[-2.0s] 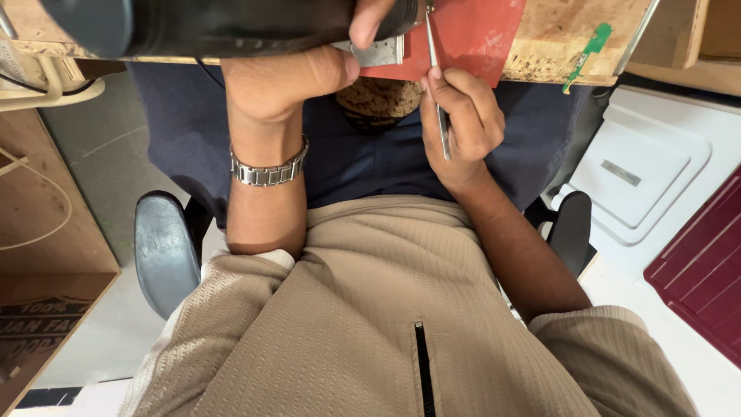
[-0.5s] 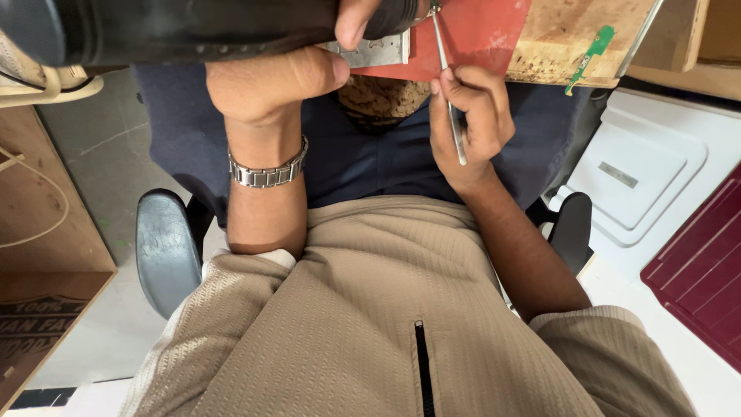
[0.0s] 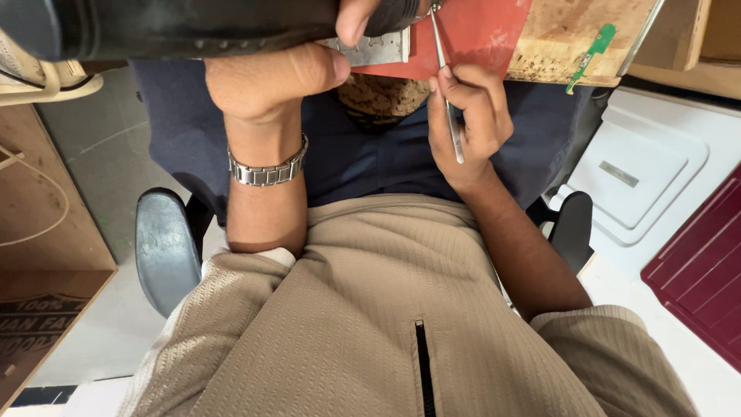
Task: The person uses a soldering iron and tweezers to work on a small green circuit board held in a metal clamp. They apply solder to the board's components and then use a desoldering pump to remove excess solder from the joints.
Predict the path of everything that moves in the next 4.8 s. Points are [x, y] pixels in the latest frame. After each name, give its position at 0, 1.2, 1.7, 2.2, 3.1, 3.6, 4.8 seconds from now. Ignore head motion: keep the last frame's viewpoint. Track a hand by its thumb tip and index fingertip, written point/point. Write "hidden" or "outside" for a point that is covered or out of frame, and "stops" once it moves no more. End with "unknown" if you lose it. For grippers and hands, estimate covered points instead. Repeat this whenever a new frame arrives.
black hot air gun: [203, 25] [202, 25] [156, 22] hidden hidden hidden hidden
metal tweezers: [447, 87] [448, 88] [454, 98] [472, 88] [570, 67] [551, 64] [528, 56]
left hand: [328, 40]/[310, 9] [329, 36]/[305, 2] [318, 28]/outside [116, 5]/outside [119, 30]/[70, 6] [124, 29]/[69, 9] [144, 34]/[84, 15]
right hand: [433, 75]/[443, 82] [435, 78]/[445, 85] [444, 83]/[454, 90] [464, 79]/[477, 73] [522, 49]/[527, 48] [509, 36]/[514, 38] [479, 42]/[494, 41]

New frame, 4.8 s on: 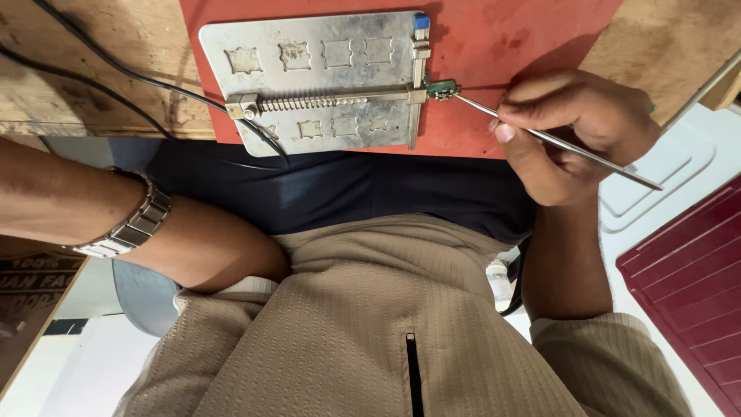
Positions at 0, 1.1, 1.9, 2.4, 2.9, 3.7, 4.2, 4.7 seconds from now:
black hot air gun: hidden hidden [159, 134] [144, 251] [136, 242] [122, 225] [183, 267] [161, 262]
metal tweezers: [556, 141] [533, 161] [540, 169] [529, 178] [518, 165] [516, 161] [515, 172] [515, 164]
left hand: [67, 89]/outside [71, 98]/outside [108, 97]/outside [284, 196]/[204, 191] unknown
right hand: [497, 111]/[516, 112] [479, 119]/[496, 129] [483, 125]/[502, 135] [479, 131]/[492, 141] [471, 118]/[483, 131] [471, 117]/[485, 132] [471, 135]/[487, 145] [472, 127]/[487, 140]

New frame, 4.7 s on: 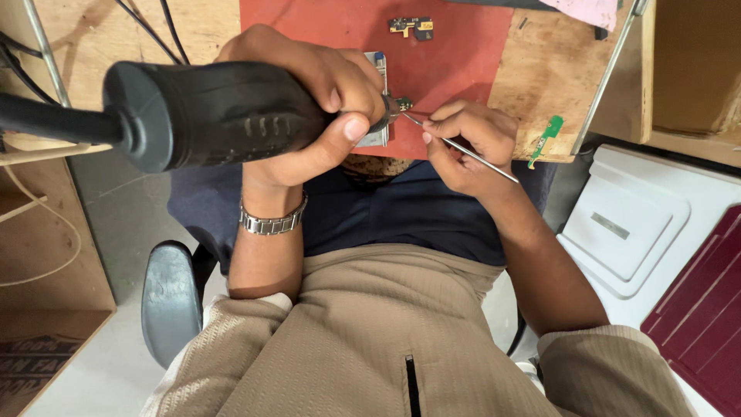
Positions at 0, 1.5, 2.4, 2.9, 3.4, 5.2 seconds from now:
black hot air gun: [237, 114] [209, 116] [202, 111] [200, 113] [200, 116] [71, 192]
metal tweezers: [461, 148] [462, 145] [461, 142] [462, 142] [462, 142] [489, 178]
left hand: [362, 110]/[320, 93] [351, 112]/[304, 92] [347, 107]/[309, 90] [344, 111]/[304, 90] [345, 113]/[306, 92] [146, 118]/[23, 100]
right hand: [427, 127]/[437, 131] [429, 121]/[440, 128] [428, 120]/[439, 123] [428, 120]/[438, 121] [428, 119]/[437, 122] [496, 194]/[474, 140]

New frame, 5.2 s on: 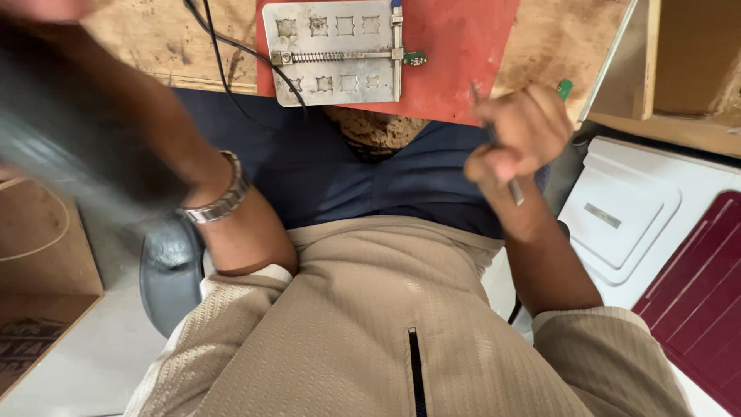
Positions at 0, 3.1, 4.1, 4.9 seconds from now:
metal tweezers: [497, 145] [496, 108] [426, 92] [431, 87]
green circuit board with connector: [415, 58] [415, 58] [415, 58] [437, 16]
metal circuit board clamp: [335, 52] [335, 52] [382, 19] [381, 21]
right hand: [505, 156]/[482, 110] [480, 86]/[492, 80] [418, 81]/[424, 75] [432, 78]/[428, 66]

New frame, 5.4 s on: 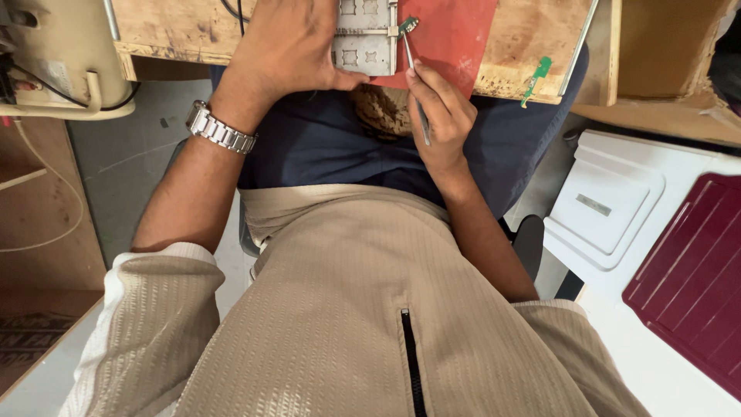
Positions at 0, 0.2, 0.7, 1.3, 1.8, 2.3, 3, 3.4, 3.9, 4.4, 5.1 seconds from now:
metal tweezers: [417, 90] [423, 92] [507, 58] [570, 85] [618, 92] [525, 131] [529, 165] [544, 185] [609, 97] [558, 148] [552, 157]
green circuit board with connector: [408, 27] [410, 32] outside hidden hidden hidden hidden hidden hidden [703, 180] hidden
metal circuit board clamp: [360, 32] [358, 31] [351, 26] [352, 15] [345, 20] stops
left hand: [357, 77]/[324, 1] [356, 78]/[313, 7] [351, 78]/outside [351, 78]/outside [346, 84]/outside [346, 90]/outside [349, 87]/outside [352, 88]/outside [349, 86]/outside [346, 83]/outside [357, 83]/outside
right hand: [414, 78]/[413, 71] [419, 80]/[417, 73] [514, 75]/[520, 58] [578, 118]/[588, 104] [620, 127]/[641, 108] [511, 157]/[533, 160] [509, 158]/[521, 184] [525, 176]/[542, 204] [601, 137]/[626, 121] [571, 157]/[594, 138] [568, 165]/[564, 155]

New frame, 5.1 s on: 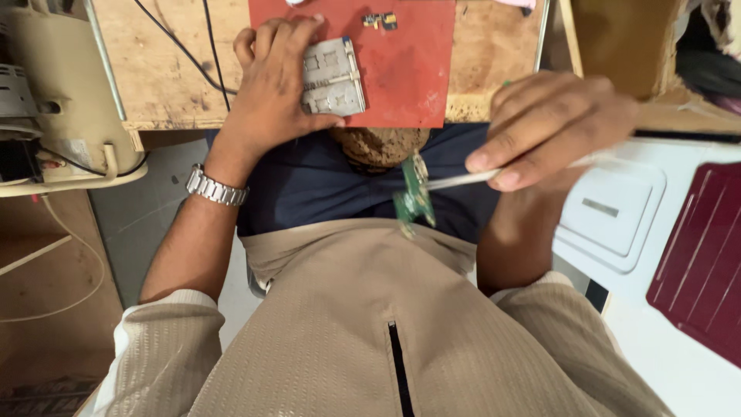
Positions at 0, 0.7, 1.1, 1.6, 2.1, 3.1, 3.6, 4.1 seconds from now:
metal tweezers: [498, 175] [506, 180] [503, 180] [517, 191] [547, 153] [574, 183] [581, 183] [563, 127]
green circuit board with connector: [415, 195] [428, 124] [426, 120] [383, 92] [426, 92] [433, 154] [438, 164] [438, 112]
left hand: [342, 129]/[316, 21] [380, 149]/[365, 149] [367, 152]/[352, 152] [342, 133]/[326, 144] [398, 153]/[384, 152] [449, 205]/[436, 180] [453, 211]/[427, 189] [449, 193]/[396, 202]
right hand: [511, 180]/[508, 171] [483, 181]/[503, 182] [481, 184]/[499, 184] [487, 191]/[505, 180] [442, 149]/[458, 130] [473, 157]/[476, 147] [477, 161]/[482, 151] [460, 115]/[469, 110]

